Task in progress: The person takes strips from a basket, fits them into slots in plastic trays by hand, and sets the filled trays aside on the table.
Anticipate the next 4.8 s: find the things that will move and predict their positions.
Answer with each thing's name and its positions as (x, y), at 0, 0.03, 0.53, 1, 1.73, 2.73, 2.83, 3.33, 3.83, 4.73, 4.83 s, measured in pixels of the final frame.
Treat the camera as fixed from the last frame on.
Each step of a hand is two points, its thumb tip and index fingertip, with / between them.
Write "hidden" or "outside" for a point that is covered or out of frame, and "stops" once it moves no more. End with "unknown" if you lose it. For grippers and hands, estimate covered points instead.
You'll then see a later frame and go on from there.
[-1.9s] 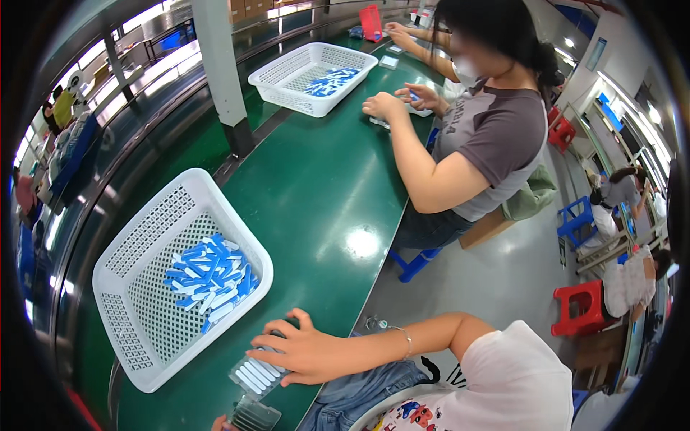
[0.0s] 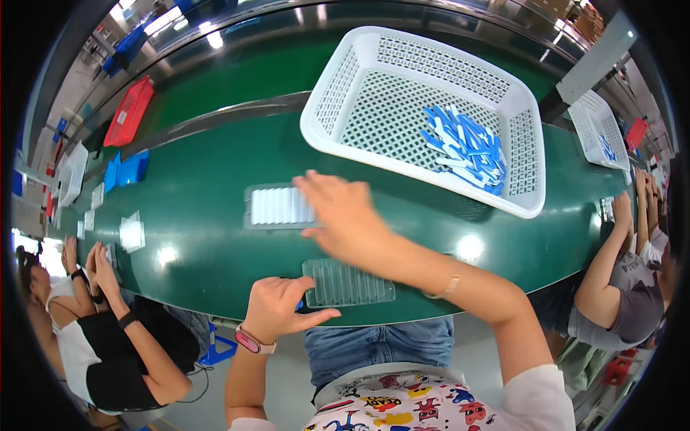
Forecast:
clear plastic slotted tray: (287, 206) (278, 209) (242, 212) stops
clear plastic slotted tray: (348, 282) (348, 283) (363, 283) (423, 265) stops
small bunch of blue and white strips: (300, 304) (299, 301) (296, 292) (409, 296) (412, 291) (393, 284) (393, 289) (421, 305) (399, 303) (385, 322) (382, 323)
blue and white strip: hidden hidden hidden hidden (446, 306) (455, 263) stops
left hand: (329, 306)/(310, 278) (328, 307)/(309, 282) (300, 291)/(307, 282) (425, 293)/(426, 264) (435, 291)/(441, 287) (407, 285)/(398, 249) (406, 289)/(405, 267) (417, 299)/(432, 315) (405, 302)/(414, 308) (393, 303)/(420, 291) (378, 296)/(409, 281)
right hand: (312, 237)/(300, 182) (296, 238)/(281, 184) (392, 314)/(376, 269) (441, 293)/(438, 279) (452, 321)/(456, 311) (453, 302)/(456, 276) (457, 298)/(459, 271) (457, 268)/(465, 259) (444, 261)/(450, 240) (455, 284)/(458, 279) (463, 278)/(465, 274)

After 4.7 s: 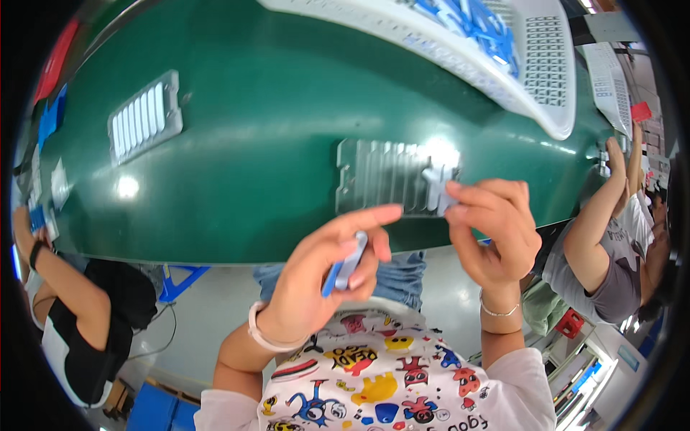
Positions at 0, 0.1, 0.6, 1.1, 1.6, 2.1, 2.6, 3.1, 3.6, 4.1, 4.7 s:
small bunch of blue and white strips: (345, 264) (341, 264) (328, 257) (358, 242) (390, 225) (388, 205) (384, 208) (406, 212) (381, 196) (367, 215) (386, 230)
blue and white strip: (439, 185) (449, 189) (418, 181) (420, 179) (420, 179) (420, 179) (420, 179) (420, 179) (420, 179) (420, 179) hidden
blue and white strip: hidden hidden hidden (409, 251) (404, 277) (388, 272) (431, 180) (436, 176) (436, 176) (436, 176) hidden
left hand: (358, 237)/(398, 215) (334, 224)/(382, 198) (270, 204)/(343, 175) (381, 220)/(404, 203) (380, 229)/(388, 254) (387, 223)/(397, 224) (393, 222)/(391, 215) (416, 216)/(423, 212) (384, 199)/(392, 196) (353, 201)/(379, 209) (379, 240)/(381, 244)
right hand: (450, 212)/(461, 208) (460, 204)/(469, 201) (403, 261)/(428, 201) (391, 267)/(393, 248) (419, 285)/(418, 289) (420, 287)/(414, 296) (442, 178)/(448, 156) (442, 197)/(435, 179) (467, 192)/(479, 174) (412, 234)/(420, 204) (428, 222)/(424, 207)

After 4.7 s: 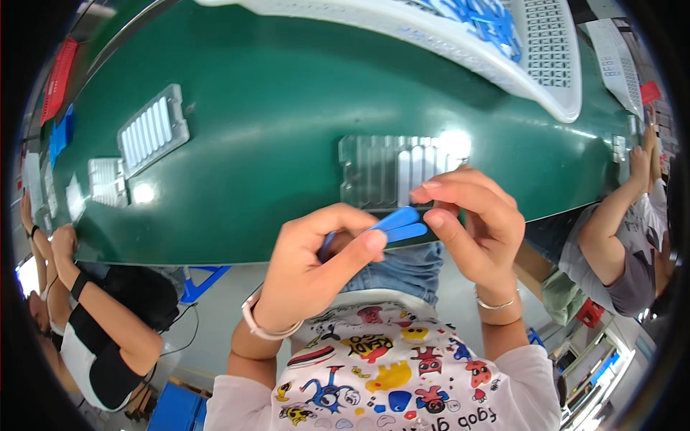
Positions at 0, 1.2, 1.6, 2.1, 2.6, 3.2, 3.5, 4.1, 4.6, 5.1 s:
small bunch of blue and white strips: (383, 230) (330, 222) (323, 226) (355, 208) (310, 217) (309, 247) (294, 253) hidden hidden hidden
left hand: (375, 240)/(380, 243) (338, 227)/(322, 245) (331, 229)/(318, 245) (365, 211)/(360, 230) (313, 217)/(328, 198) (344, 238)/(335, 225) (321, 214)/(321, 184) (324, 208)/(355, 164) (361, 189)/(367, 153) (401, 222)/(415, 177)
right hand: (424, 220)/(416, 205) (441, 206)/(452, 197) (406, 167)/(418, 141) (400, 217)/(403, 196) (412, 164)/(417, 150) (356, 257)/(348, 245) (361, 214)/(357, 191) (386, 220)/(377, 184) (396, 215)/(401, 190) (429, 209)/(445, 168)

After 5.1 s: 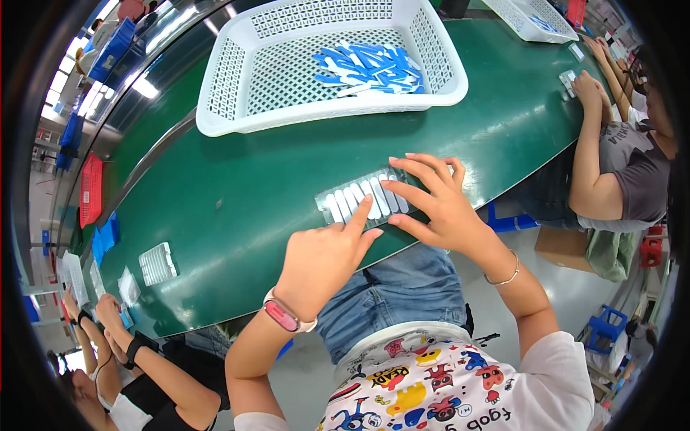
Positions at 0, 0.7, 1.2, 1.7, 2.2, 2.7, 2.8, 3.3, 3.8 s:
clear plastic slotted tray: (364, 200) (368, 199) (372, 204) (302, 164) (214, 177) stops
clear plastic slotted tray: (157, 264) (157, 264) (159, 272) (198, 265) (322, 227) (380, 212) stops
small bunch of blue and white strips: hidden hidden hidden hidden (244, 306) (317, 255) (332, 255) (372, 266) (370, 246)
left hand: (376, 235)/(372, 200) (359, 266)/(353, 221) (157, 284)/(145, 283) (186, 275)/(171, 274) (224, 287)/(239, 264) (286, 219)/(336, 191) (297, 215)/(349, 191) (367, 230)/(403, 216) (375, 243)/(375, 254)
right hand: (397, 220)/(391, 186) (409, 226)/(399, 183) (413, 217)/(408, 194) (335, 195)/(333, 138) (315, 266)/(280, 226) (387, 222)/(368, 205) (387, 214)/(375, 199) (404, 223)/(401, 212) (427, 227)/(419, 206)

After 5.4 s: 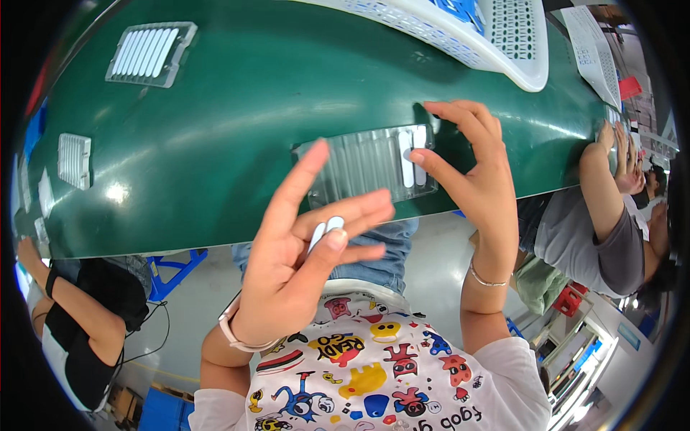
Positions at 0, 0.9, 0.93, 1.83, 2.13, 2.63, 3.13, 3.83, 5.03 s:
small bunch of blue and white strips: (325, 234) (367, 259) (379, 247) (392, 278) (387, 275) (340, 256) (321, 220) hidden hidden
left hand: (345, 228)/(315, 148) (334, 210)/(364, 165) (340, 203)/(367, 168) (370, 267)/(373, 235) (368, 263)/(367, 226) (323, 249)/(317, 210) (318, 232)/(315, 227) (380, 219)/(385, 186) (90, 176)/(70, 173)
right hand: (417, 158)/(435, 114) (382, 272)/(379, 261) (388, 277)/(388, 276) (411, 283)/(416, 287) (417, 292)/(420, 302) (445, 258)/(466, 261) (413, 163)/(409, 140) (417, 216)/(419, 190) (411, 204)/(427, 144)

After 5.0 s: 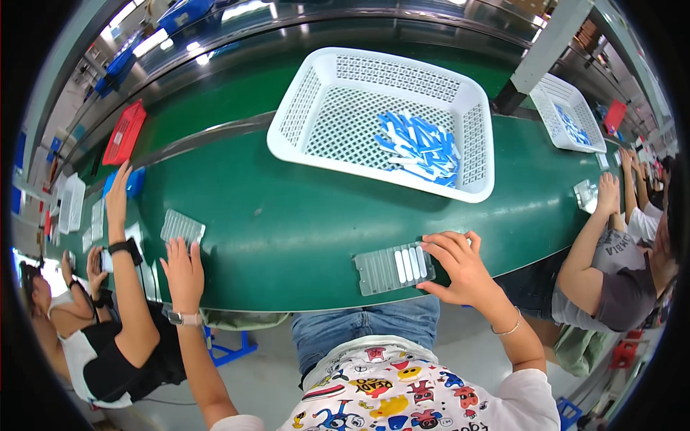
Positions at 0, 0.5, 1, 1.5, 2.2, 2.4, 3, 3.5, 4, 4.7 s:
clear plastic slotted tray: (395, 267) (377, 252) stops
clear plastic slotted tray: (182, 230) (287, 220) (293, 223) stops
large bunch of blue and white strips: hidden hidden (410, 143) (422, 149) (441, 112) (440, 103) (351, 212) (327, 267) (336, 270) (319, 263)
blue and white strip: hidden hidden hidden hidden hidden hidden (384, 231) (397, 242) (370, 292) (366, 307)
left hand: (196, 248)/(176, 238) (299, 250)/(292, 236) (412, 191)/(428, 126) (419, 174)/(432, 153) (454, 119)/(447, 132) (450, 108)/(447, 128) (354, 222)/(362, 251) (335, 277)/(343, 293) (349, 279)/(359, 284) (340, 269)/(344, 272)
right hand: (424, 285)/(427, 247) (413, 277)/(419, 232) (483, 175)/(485, 156) (473, 179)/(478, 164) (478, 180)/(482, 165) (485, 176)/(496, 159) (394, 248)/(395, 218) (405, 243)/(403, 230) (387, 306)/(373, 311) (378, 314)/(371, 318)

